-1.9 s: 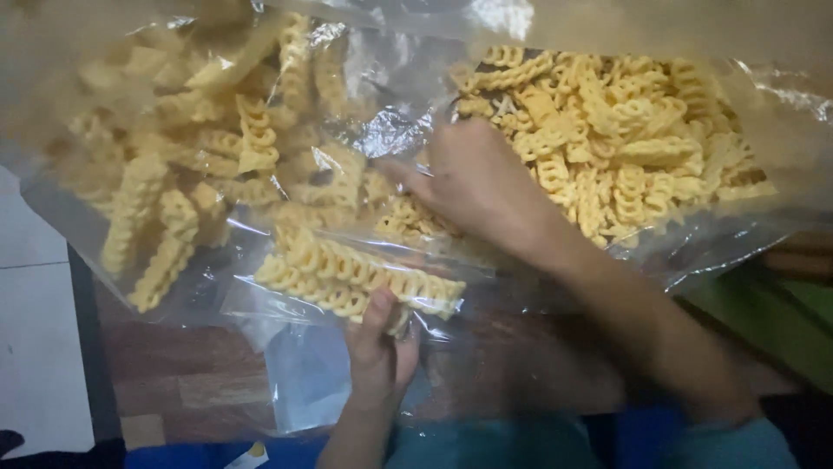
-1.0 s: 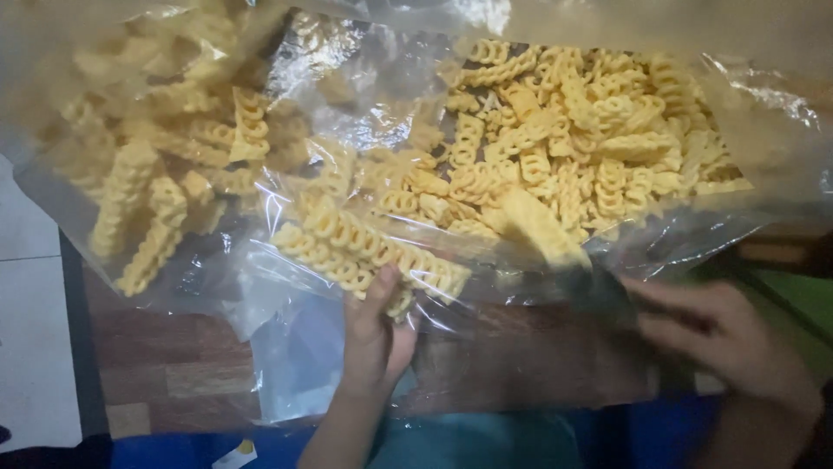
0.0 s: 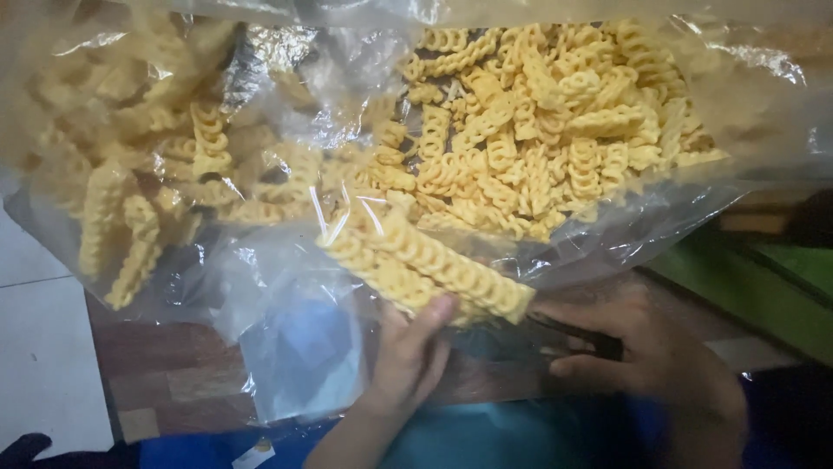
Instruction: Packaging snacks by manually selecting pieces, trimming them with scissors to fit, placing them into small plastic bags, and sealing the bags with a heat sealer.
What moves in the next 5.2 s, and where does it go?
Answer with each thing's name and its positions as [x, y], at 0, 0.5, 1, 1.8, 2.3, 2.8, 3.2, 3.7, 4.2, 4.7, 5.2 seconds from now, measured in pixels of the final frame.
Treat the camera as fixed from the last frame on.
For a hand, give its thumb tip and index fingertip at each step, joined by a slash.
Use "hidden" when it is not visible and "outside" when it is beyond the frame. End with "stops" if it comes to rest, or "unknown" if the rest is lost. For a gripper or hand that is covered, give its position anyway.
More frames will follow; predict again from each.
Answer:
small clear bag of yellow snacks: [424, 271] [403, 277] [399, 284] [494, 295] [490, 351] [494, 334] [489, 335] [481, 355] [463, 352] [464, 329] [462, 319]
black tongs: [579, 339] [571, 366] [555, 348] [560, 376] stops
left hand: [450, 299]/[419, 245] [428, 305]/[415, 250] [385, 328]/[402, 250] [493, 444]/[511, 334] [497, 362]/[501, 284] [484, 355]/[484, 302] [473, 323]/[492, 298] [477, 330]/[491, 308] [454, 337]/[429, 261] [422, 305]/[444, 288] [413, 307]/[421, 300]
right hand: [551, 373]/[514, 314] [570, 400]/[546, 328] [516, 393]/[562, 284] [588, 305]/[577, 265] [532, 327]/[512, 283] [507, 321]/[498, 283] [491, 356]/[482, 287] [487, 324]/[485, 308] [491, 308]/[499, 282] [529, 304]/[506, 288] [531, 273]/[519, 253]

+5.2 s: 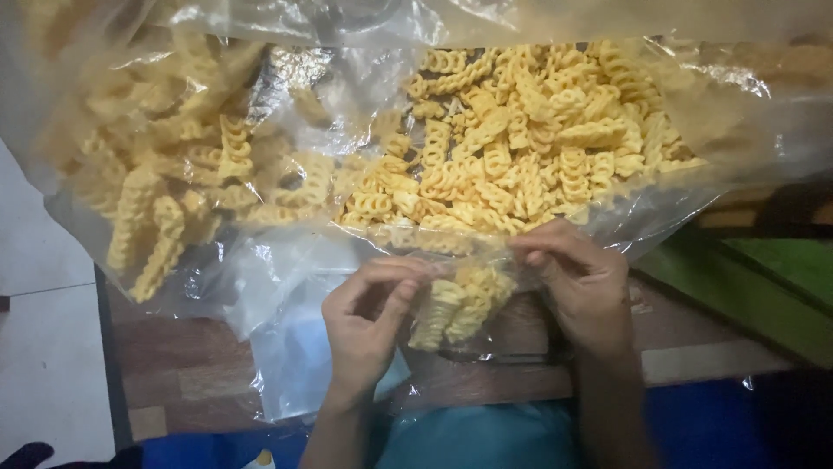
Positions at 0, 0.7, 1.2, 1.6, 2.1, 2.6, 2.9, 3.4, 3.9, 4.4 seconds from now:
small clear bag of yellow snacks: [462, 300] [465, 287] [466, 283] [515, 315] [704, 358] outside outside outside outside outside
left hand: [418, 285]/[425, 280] [414, 271]/[413, 256] [403, 269]/[412, 262] [438, 281]/[444, 282] [675, 306]/[670, 296] outside outside outside outside outside
right hand: [525, 259]/[514, 242] [532, 253]/[534, 234] [535, 257]/[534, 250] [596, 274]/[587, 272] [782, 355]/[806, 357] outside outside outside outside outside

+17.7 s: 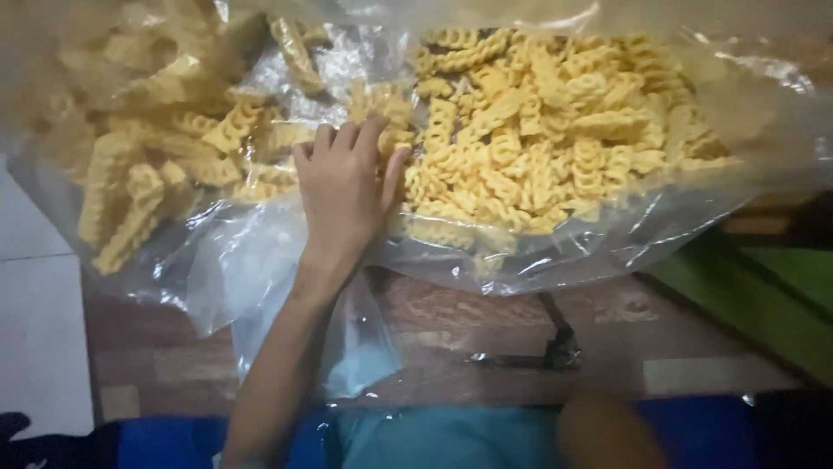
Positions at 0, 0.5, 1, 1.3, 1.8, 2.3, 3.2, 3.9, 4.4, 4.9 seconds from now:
empty small clear plastic bag: [345, 336] [345, 336] [345, 336] [345, 336] [311, 320] [276, 320] [337, 385] [432, 289] [434, 279] [435, 382]
left hand: [405, 151]/[387, 124] [404, 164]/[387, 136] [354, 147]/[347, 116] [337, 320]/[335, 297] [326, 392]/[325, 346] [318, 412]/[321, 392] [270, 332]/[259, 326] [477, 332]/[450, 303] [459, 325]/[451, 311] [448, 368]/[454, 357]

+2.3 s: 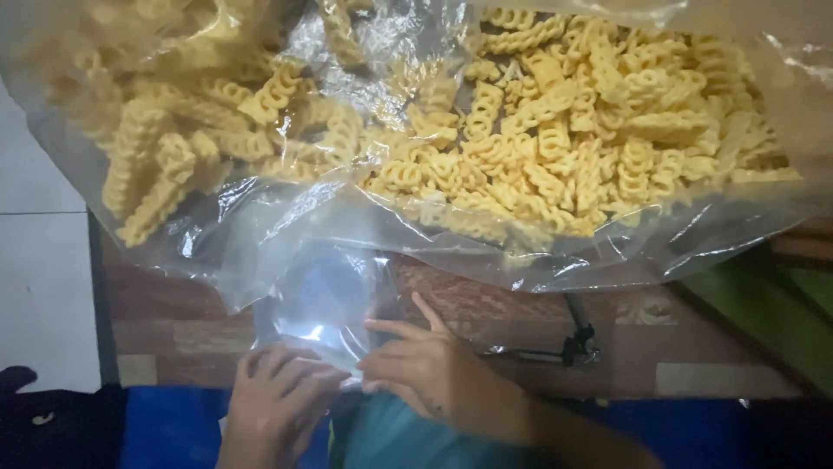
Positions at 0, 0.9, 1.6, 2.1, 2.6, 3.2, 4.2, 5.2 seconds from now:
black tongs: [570, 341] [570, 341] [570, 341] [570, 341] [570, 341] [570, 341] [644, 304] [548, 42]
empty small clear plastic bag: [319, 313] [438, 420] [494, 303] [502, 297] [501, 407] [476, 416] [448, 333] [427, 203]
left hand: [340, 395]/[345, 376] [322, 330]/[310, 323] [516, 338]/[493, 309] [500, 331]/[492, 316] [487, 373]/[495, 363] [429, 357]/[433, 355] [413, 303]/[412, 306] [444, 274]/[441, 269]
right hand: [371, 388]/[367, 383] [438, 390]/[426, 339] [500, 306]/[501, 292] [507, 317]/[514, 298] [505, 356]/[488, 324] [475, 389]/[488, 347] [613, 359]/[682, 256] [537, 57]/[577, 77]

